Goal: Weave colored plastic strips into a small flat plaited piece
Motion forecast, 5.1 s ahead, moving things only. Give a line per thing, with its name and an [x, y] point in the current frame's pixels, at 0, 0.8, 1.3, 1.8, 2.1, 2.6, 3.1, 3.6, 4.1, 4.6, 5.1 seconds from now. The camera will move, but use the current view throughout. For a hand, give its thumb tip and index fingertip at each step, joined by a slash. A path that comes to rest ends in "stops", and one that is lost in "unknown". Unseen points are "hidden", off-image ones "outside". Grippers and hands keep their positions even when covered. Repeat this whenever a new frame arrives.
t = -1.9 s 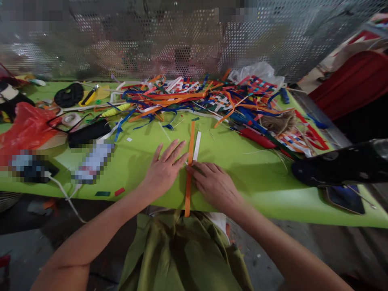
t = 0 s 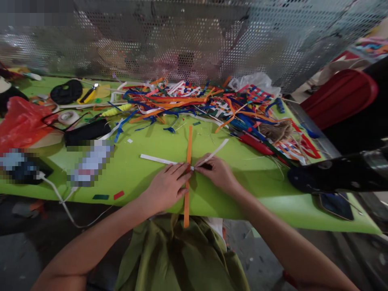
right hand: [194, 166]/[194, 168] [194, 165]/[193, 166] [194, 165]/[193, 166] [196, 159]/[195, 160] [200, 157]/[202, 155] [209, 162]/[210, 156] [229, 168]/[231, 162] [225, 167]/[224, 153] [201, 166]/[199, 163] [196, 164]/[195, 165] [194, 165]/[193, 166]

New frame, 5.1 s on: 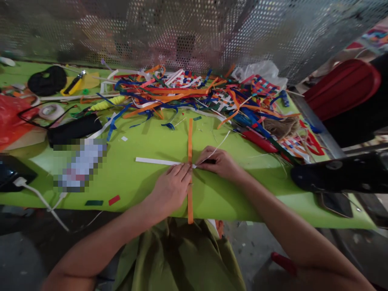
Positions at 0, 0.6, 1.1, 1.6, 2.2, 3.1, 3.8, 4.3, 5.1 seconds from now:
right hand: [196, 166]/[194, 166] [194, 164]/[193, 165] [194, 161]/[194, 164] [193, 162]/[197, 164] [194, 162]/[198, 162] [205, 175]/[193, 165] [202, 176]/[190, 166] [203, 177]/[191, 166] [202, 180]/[193, 169]

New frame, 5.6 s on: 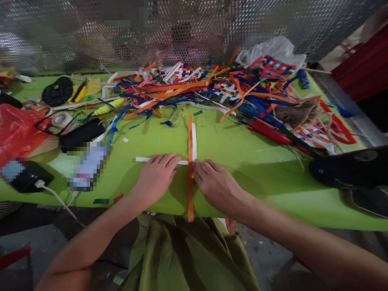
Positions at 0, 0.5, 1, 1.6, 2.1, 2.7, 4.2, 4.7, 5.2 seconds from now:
white plastic strip: [190, 162] [190, 163] [190, 163] [190, 163] [190, 161] [190, 161] [190, 152] [190, 150] [190, 148]
left hand: [174, 169]/[181, 161] [167, 154]/[173, 152] [165, 158]/[177, 152] [183, 161]/[187, 162] [187, 158]/[187, 159] [186, 158]/[187, 158] [185, 159]/[183, 149] [186, 159]/[186, 148] [185, 159]/[190, 148]

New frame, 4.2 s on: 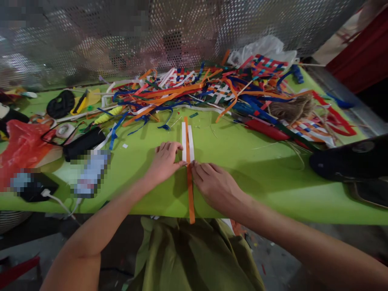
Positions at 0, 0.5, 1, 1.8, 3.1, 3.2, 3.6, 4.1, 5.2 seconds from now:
white plastic strip: [188, 154] [188, 152] [188, 150] [188, 147] [187, 147] stops
left hand: [183, 161]/[180, 151] [184, 161]/[183, 150] [183, 161]/[187, 150] [185, 164]/[186, 165] [191, 182]/[191, 166] [192, 183]/[192, 166] [194, 183]/[191, 167] [194, 184]/[191, 168] [197, 184]/[194, 165]
right hand: [200, 178]/[190, 167] [200, 179]/[190, 168] [200, 179]/[190, 168] [198, 179]/[192, 171] [203, 168]/[190, 165] [202, 168]/[191, 164] [196, 169]/[185, 159] [193, 158]/[183, 152] [165, 105]/[159, 101]

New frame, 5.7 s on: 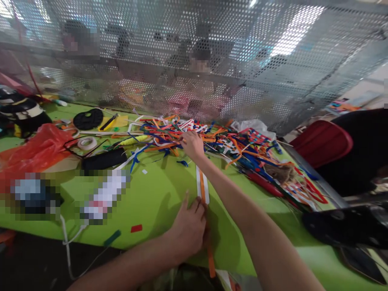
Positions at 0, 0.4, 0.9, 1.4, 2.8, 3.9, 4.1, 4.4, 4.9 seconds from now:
bent orange plastic strip: hidden [214, 109] [275, 112] [237, 157] [220, 133] [210, 166] [212, 167] [205, 164] [204, 169]
right hand: [182, 140]/[179, 140] [205, 127]/[208, 126] [268, 113]/[268, 114] [239, 162]/[239, 159] [217, 131]/[218, 135] [209, 167]/[212, 169] [210, 168]/[210, 170] [200, 162]/[203, 165] [201, 167]/[203, 169]

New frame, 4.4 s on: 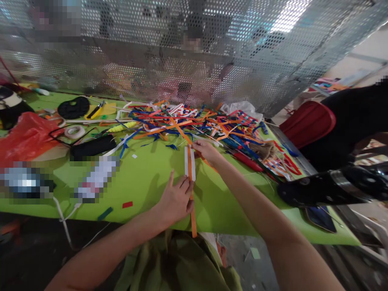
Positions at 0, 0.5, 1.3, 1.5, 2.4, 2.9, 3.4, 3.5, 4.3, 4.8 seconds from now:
bent orange plastic strip: [193, 145] [192, 150] [193, 161] [192, 166] [198, 178] [198, 179] [200, 178] [200, 177] [201, 177] hidden
right hand: [189, 144]/[192, 147] [190, 148]/[191, 150] [188, 162]/[187, 161] [189, 167]/[188, 169] [197, 173]/[195, 174] [212, 176]/[206, 175] [206, 177]/[204, 179] [206, 176]/[206, 180] [208, 176]/[208, 180] [212, 170]/[211, 172]

